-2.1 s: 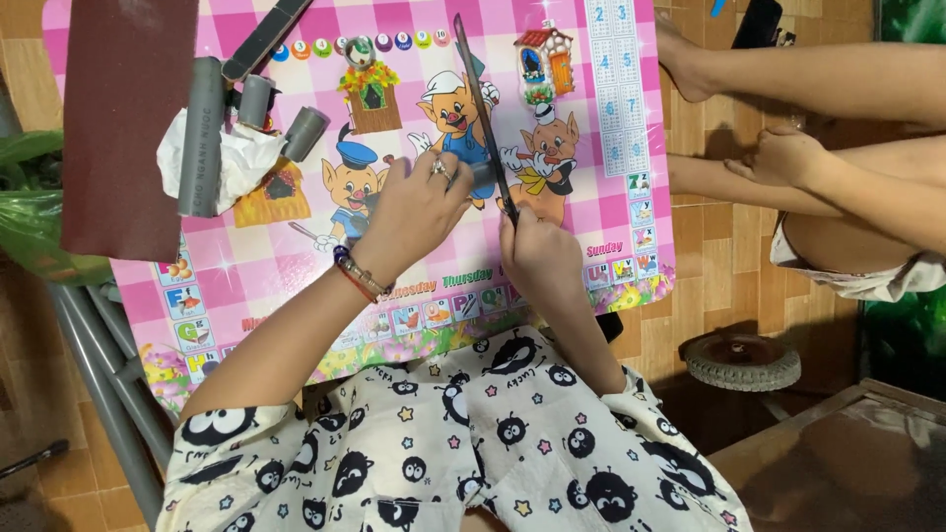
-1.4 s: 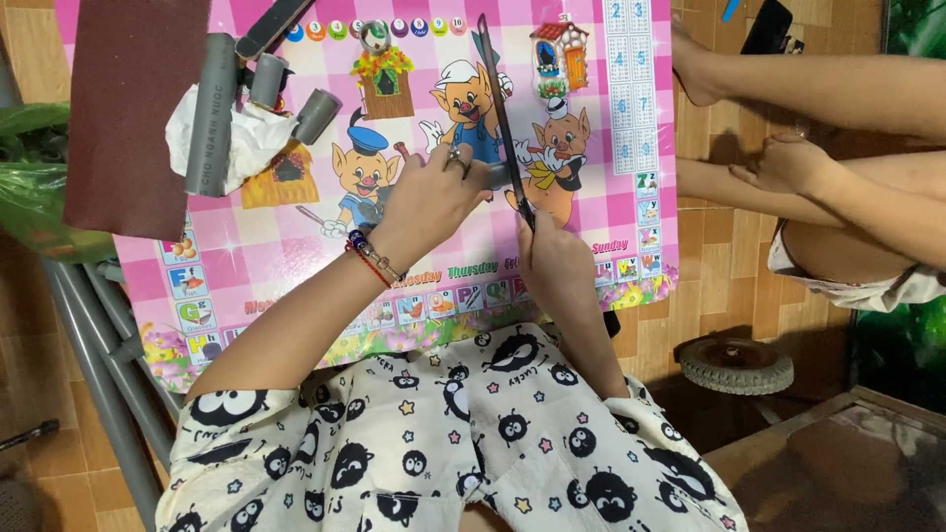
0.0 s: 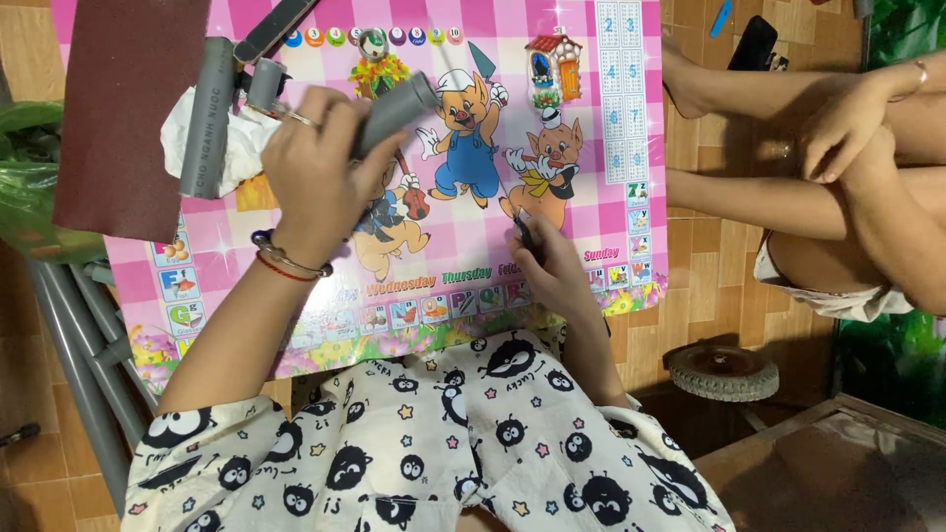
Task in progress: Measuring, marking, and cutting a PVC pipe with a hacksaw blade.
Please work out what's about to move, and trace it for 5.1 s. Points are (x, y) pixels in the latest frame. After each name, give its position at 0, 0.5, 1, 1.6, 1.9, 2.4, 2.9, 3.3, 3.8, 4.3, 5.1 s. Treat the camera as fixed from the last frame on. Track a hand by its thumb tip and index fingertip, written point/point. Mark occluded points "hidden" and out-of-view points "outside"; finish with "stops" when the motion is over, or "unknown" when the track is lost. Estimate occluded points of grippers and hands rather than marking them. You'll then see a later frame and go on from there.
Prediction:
gray PVC pipe piece: (370, 124) (314, 100) (326, 98) (320, 96) (399, 141) (371, 126) (241, 96) (231, 95) (237, 100) (243, 100) (248, 102)
black-handled hacksaw: (520, 222) (564, 135) (526, 148) (528, 129) (553, 124) (553, 124) (540, 134) (513, 185) (540, 174) (478, 280) (467, 260)
left hand: (403, 130)/(369, 110) (299, 75)/(311, 81) (323, 83)/(340, 64) (328, 87)/(335, 63) (440, 159)/(413, 127) (401, 146)/(381, 109) (253, 78)/(221, 44) (233, 67)/(196, 26) (221, 67)/(186, 30) (222, 61)/(192, 28) (226, 63)/(198, 35)
right hand: (514, 249)/(514, 245) (574, 227)/(570, 209) (556, 227)/(551, 218) (574, 210)/(584, 185) (339, 328)/(284, 290) (364, 194)/(362, 105) (571, 217)/(592, 207) (577, 260)/(575, 250) (601, 224)/(599, 199) (561, 295)/(543, 270) (554, 275)/(540, 260)

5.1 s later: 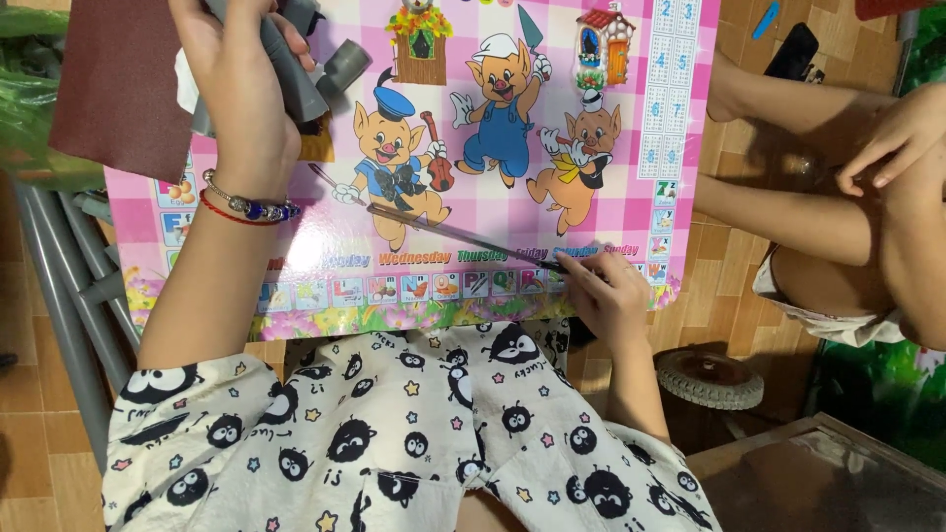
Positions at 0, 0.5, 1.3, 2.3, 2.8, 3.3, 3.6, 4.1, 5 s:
black-handled hacksaw: (485, 244) (491, 218) (562, 127) (594, 140) (633, 116) (646, 127) (473, 250) (556, 145) (622, 138)
left hand: outside outside outside (268, 2)/outside (275, 8)/outside (281, 6)/outside outside outside (285, 8)/outside
right hand: (572, 271)/(561, 253) (572, 249)/(563, 229) (612, 202)/(616, 178) (641, 209)/(647, 189) (666, 196)/(673, 176) (666, 214)/(676, 191) (557, 265)/(549, 248) (612, 206)/(614, 185) (642, 221)/(652, 202)

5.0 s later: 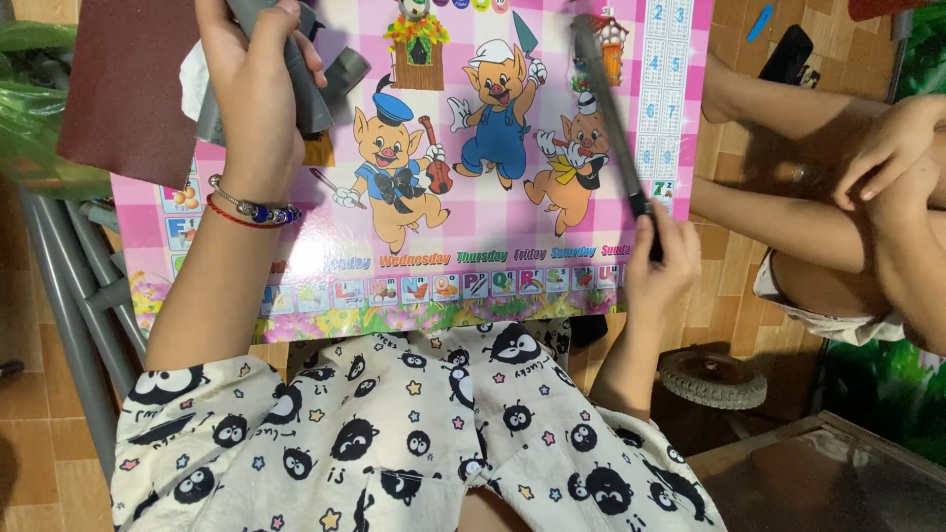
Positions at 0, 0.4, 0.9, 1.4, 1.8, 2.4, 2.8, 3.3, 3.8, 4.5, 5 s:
gray PVC pipe piece: (291, 53) (295, 55) (308, 61) (306, 64) (309, 65) (411, 121) (436, 157) (440, 151) (444, 147) (442, 146) (433, 138)
black-handled hacksaw: (618, 140) (554, 223) (605, 282) (561, 193) (637, 150) (635, 121) (553, 128) (515, 153) (522, 145) (517, 142) (512, 128)
left hand: (284, 15)/outside (309, 24)/outside (314, 23)/outside (313, 28)/(308, 10) (315, 29)/(305, 3) (423, 141)/(411, 103) (453, 169)/(453, 135) (465, 157)/(466, 140) (471, 153)/(464, 136) (466, 152)/(467, 118) (463, 142)/(454, 119)
right hand: (639, 222)/(648, 203) (615, 252)/(618, 229) (633, 291)/(635, 271) (621, 241)/(626, 231) (667, 223)/(676, 213) (651, 212)/(660, 201) (596, 221)/(595, 210) (544, 276)/(548, 226) (539, 265)/(552, 214) (533, 255)/(540, 246) (528, 242)/(528, 219)

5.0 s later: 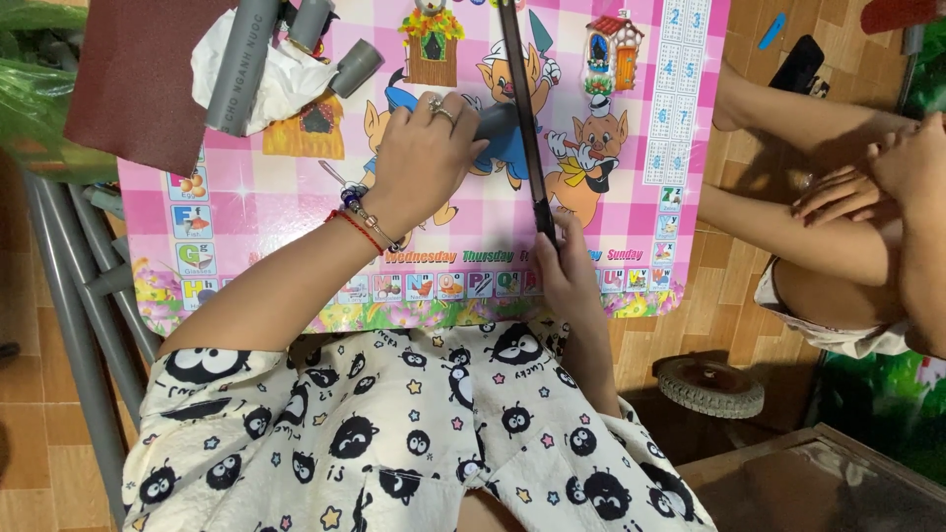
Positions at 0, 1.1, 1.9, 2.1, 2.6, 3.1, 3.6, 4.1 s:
gray PVC pipe piece: (448, 133) (426, 110) stops
black-handled hacksaw: (528, 126) (596, 135) (550, 148) (542, 146) (527, 149) (569, 145) (569, 147) (584, 138)
left hand: (479, 138)/(471, 115) (502, 146)/(488, 119) (527, 211)/(549, 205) (518, 208)/(542, 203) (523, 217)/(541, 214) (503, 157)/(536, 164) (495, 148)/(533, 170) (498, 150)/(532, 170)
right hand: (540, 241)/(540, 218) (551, 220)/(539, 184) (507, 264)/(487, 248) (505, 266)/(486, 253) (511, 271)/(506, 261) (571, 211)/(530, 231) (583, 210)/(535, 241) (590, 204)/(545, 237)

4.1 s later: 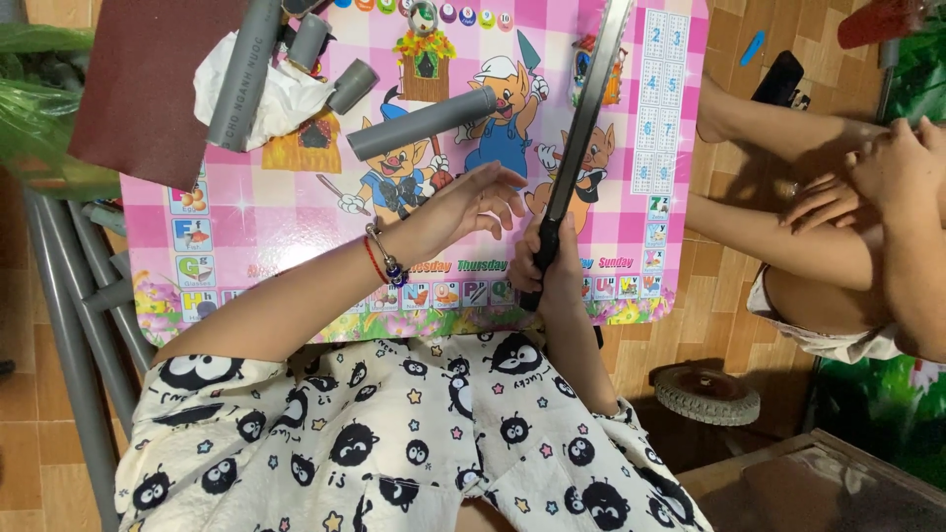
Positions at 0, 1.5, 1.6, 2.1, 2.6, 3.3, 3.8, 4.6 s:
black-handled hacksaw: (575, 151) (560, 146) (551, 147) (560, 142) (556, 136) (535, 134) (534, 136) (519, 132)
left hand: (492, 163)/(525, 182) (495, 165)/(524, 182) (495, 167)/(524, 181) (483, 209)/(491, 234) (457, 193)/(466, 207) (445, 127)/(446, 94) (445, 131)/(444, 97) (450, 130)/(453, 99)
right hand: (582, 214)/(539, 247) (541, 226)/(541, 201) (545, 224)/(542, 199) (550, 218)/(528, 212) (544, 221)/(524, 212) (526, 228)/(524, 210) (533, 233)/(531, 211) (515, 231)/(523, 210)

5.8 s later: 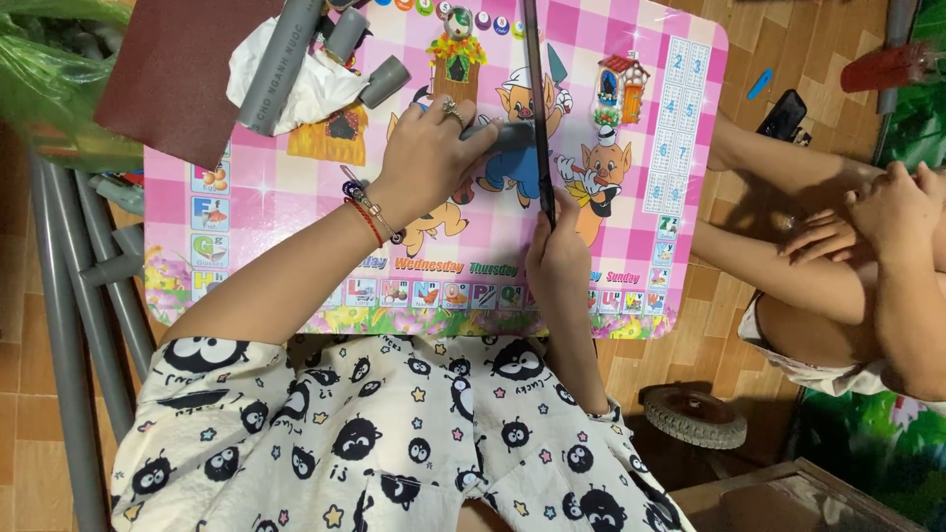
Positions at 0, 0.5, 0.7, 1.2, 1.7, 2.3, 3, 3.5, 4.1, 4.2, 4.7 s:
gray PVC pipe piece: (471, 139) (471, 139) (472, 139) (471, 140) (472, 136) (472, 137) (479, 155) (481, 151) (481, 144) (485, 155) (486, 150)
left hand: (486, 150)/(493, 123) (486, 147)/(498, 123) (484, 147)/(495, 124) (486, 142)/(497, 126) (477, 146)/(494, 120) (478, 147)/(492, 128) (496, 164)/(489, 129) (512, 157)/(496, 124) (508, 155)/(495, 128) (512, 164)/(500, 140) (516, 160)/(499, 137)
right hand: (542, 219)/(553, 194) (537, 213)/(552, 184) (541, 216)/(552, 187) (537, 213)/(549, 201) (535, 198)/(546, 201) (532, 216)/(549, 204) (539, 210)/(549, 202) (538, 202)/(547, 205) (541, 221)/(547, 222) (540, 202)/(551, 208) (543, 204)/(552, 211)

